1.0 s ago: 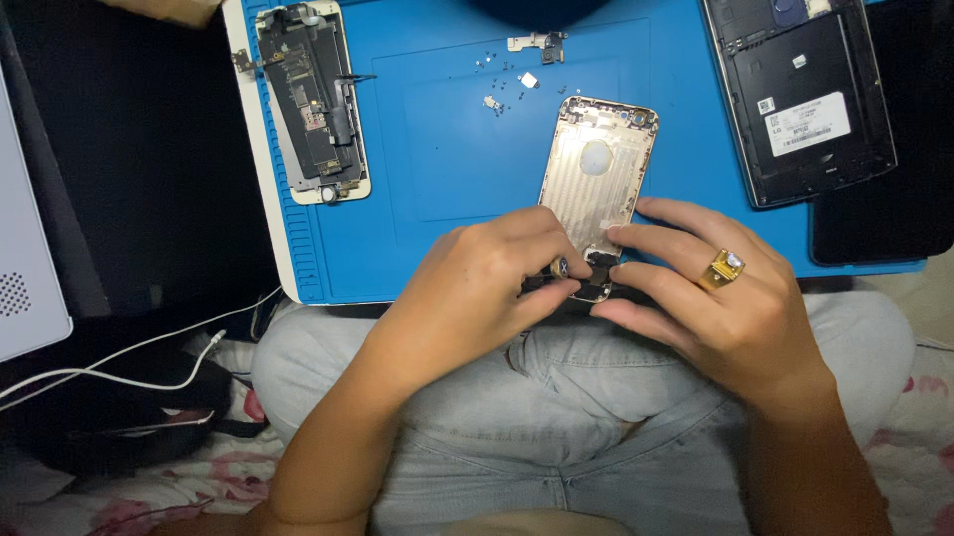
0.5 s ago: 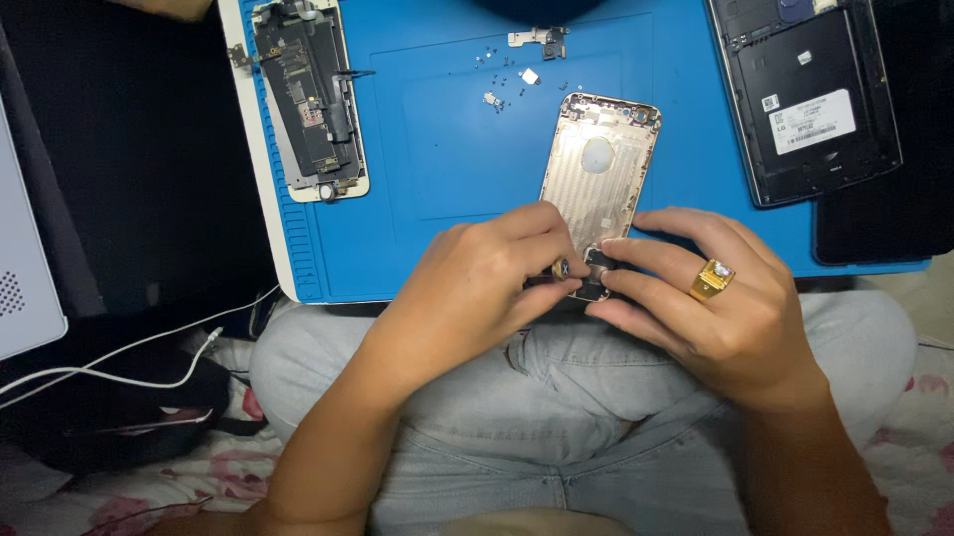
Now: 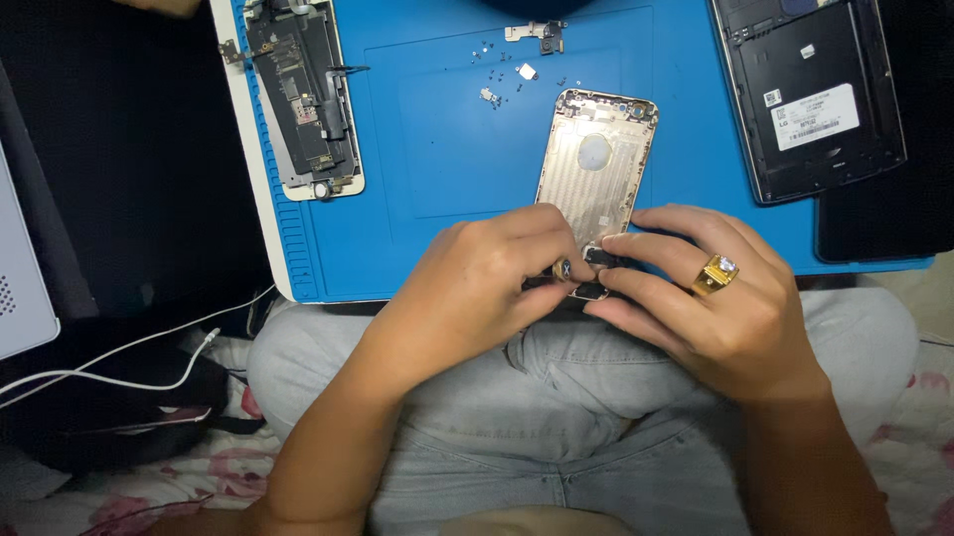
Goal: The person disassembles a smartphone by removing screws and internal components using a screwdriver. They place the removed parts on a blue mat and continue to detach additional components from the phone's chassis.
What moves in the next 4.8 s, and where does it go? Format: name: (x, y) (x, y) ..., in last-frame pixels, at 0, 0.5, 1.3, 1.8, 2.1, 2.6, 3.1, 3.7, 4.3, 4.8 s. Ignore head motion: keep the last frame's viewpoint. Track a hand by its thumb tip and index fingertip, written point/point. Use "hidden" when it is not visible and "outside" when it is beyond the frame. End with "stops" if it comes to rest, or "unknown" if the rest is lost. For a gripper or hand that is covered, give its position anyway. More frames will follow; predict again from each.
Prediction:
small precision screwdriver: (558, 271) (551, 266) (560, 256) (559, 258) (550, 248) (559, 257) (560, 263) (561, 278) (549, 282) (549, 272)
left hand: (571, 285)/(577, 279) (574, 282)/(589, 278) (574, 274)/(588, 267) (575, 277)/(581, 273) (583, 271)/(572, 259) (579, 275)/(542, 265) (576, 276)/(555, 268) (572, 285)/(549, 275) (564, 282)/(553, 270) (558, 270)/(553, 266)
right hand: (583, 301)/(611, 271) (581, 292)/(616, 281) (582, 291)/(613, 278) (581, 284)/(621, 286) (582, 283)/(621, 287) (581, 285)/(619, 284) (584, 280)/(625, 295) (603, 281)/(611, 256) (584, 289)/(608, 285) (583, 299)/(607, 283)

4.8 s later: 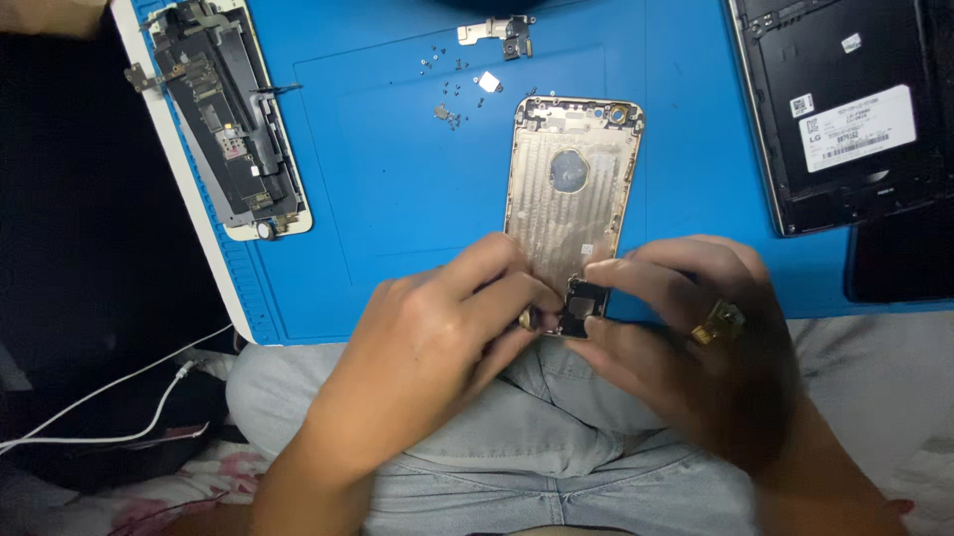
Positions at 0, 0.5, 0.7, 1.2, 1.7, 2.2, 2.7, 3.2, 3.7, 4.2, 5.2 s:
gold phone rear chassis: (566, 214) (568, 214) (568, 213) (568, 215) (570, 212) (570, 214) (562, 205) (577, 187) (586, 184) (587, 185) (577, 191)
black loudspeaker module: (581, 307) (583, 307) (582, 306) (583, 306) (583, 303) (582, 305) (574, 299) (574, 285) (572, 284) (577, 285) (574, 305)
small precision screwdriver: (526, 319) (530, 302) (532, 302) (532, 305) hidden hidden hidden (514, 304) (519, 290) (534, 296) (511, 302)
left hand: (537, 315)/(531, 312) (549, 311)/(537, 310) (548, 310)/(540, 311) (545, 310)/(539, 317) (550, 332)/(535, 307) (550, 328)/(526, 305) (559, 338)/(526, 296) (536, 300)/(530, 277) (540, 292)/(534, 276) (540, 287)/(525, 283) (534, 303)/(525, 306)
right hand: (571, 334)/(596, 324) (570, 323)/(600, 336) (576, 327)/(596, 333) (571, 331)/(592, 319) (584, 326)/(592, 322) (578, 324)/(598, 332) (558, 311)/(598, 324) (564, 310)/(598, 305) (559, 298)/(594, 302) (558, 298)/(604, 312) (577, 288)/(592, 296)

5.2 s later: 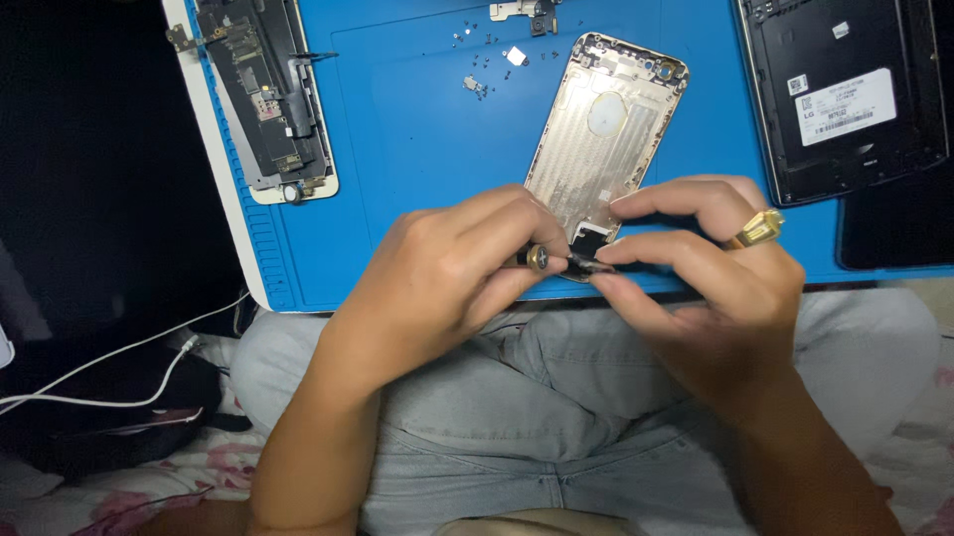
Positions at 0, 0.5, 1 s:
black loudspeaker module: (590, 264) (582, 242) (589, 247)
small precision screwdriver: (532, 258) (516, 249) (547, 242)
left hand: (554, 259)/(546, 260) (537, 235)/(587, 214) (557, 243)/(582, 238)
right hand: (591, 251)/(605, 258) (607, 240)/(598, 238) (612, 239)/(607, 245)

